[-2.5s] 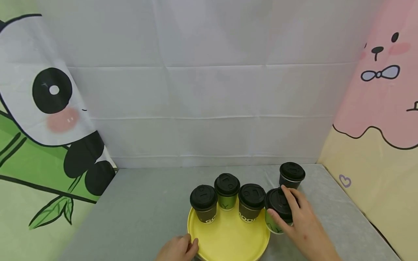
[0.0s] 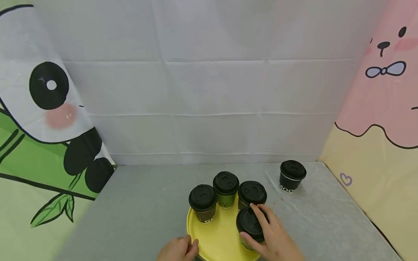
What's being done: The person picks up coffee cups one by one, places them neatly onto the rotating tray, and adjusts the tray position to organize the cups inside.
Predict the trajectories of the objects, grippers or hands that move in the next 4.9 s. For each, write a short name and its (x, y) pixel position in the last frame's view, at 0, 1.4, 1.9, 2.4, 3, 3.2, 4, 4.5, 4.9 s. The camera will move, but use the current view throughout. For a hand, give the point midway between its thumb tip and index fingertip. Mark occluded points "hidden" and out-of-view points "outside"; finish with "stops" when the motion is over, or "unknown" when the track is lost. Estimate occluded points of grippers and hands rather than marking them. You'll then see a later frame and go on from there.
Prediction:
green coffee cup with black lid: (250, 227) (252, 198) stops
black coffee cup with white pattern: (292, 175) (291, 177) (292, 176) (291, 177) (291, 177) (291, 177) (297, 179) (301, 181) (298, 185)
left hand: (188, 246) (187, 207) (186, 211) (183, 223) (181, 233) (181, 236) (183, 243) (185, 245) (185, 247)
right hand: (239, 216) (288, 175) (284, 167) (282, 170) (284, 171) (284, 171) (288, 173) (291, 177) (290, 182)

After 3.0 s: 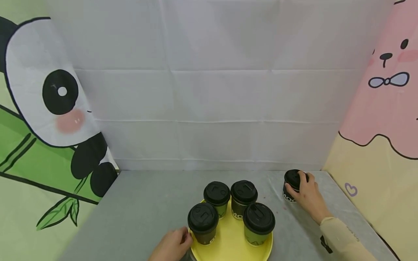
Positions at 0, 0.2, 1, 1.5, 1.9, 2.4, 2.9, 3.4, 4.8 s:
black coffee cup with white pattern: (295, 184) (294, 185) (300, 187) (305, 189) (302, 194) (288, 206) (275, 221) (265, 229) (251, 235)
left hand: (183, 239) (184, 241) (186, 249) (187, 251) (187, 253) (189, 254) (190, 256) (196, 258) (197, 260)
right hand: (287, 178) (287, 178) (291, 181) (294, 185) (293, 190) (279, 204) (264, 219) (251, 227) (238, 235)

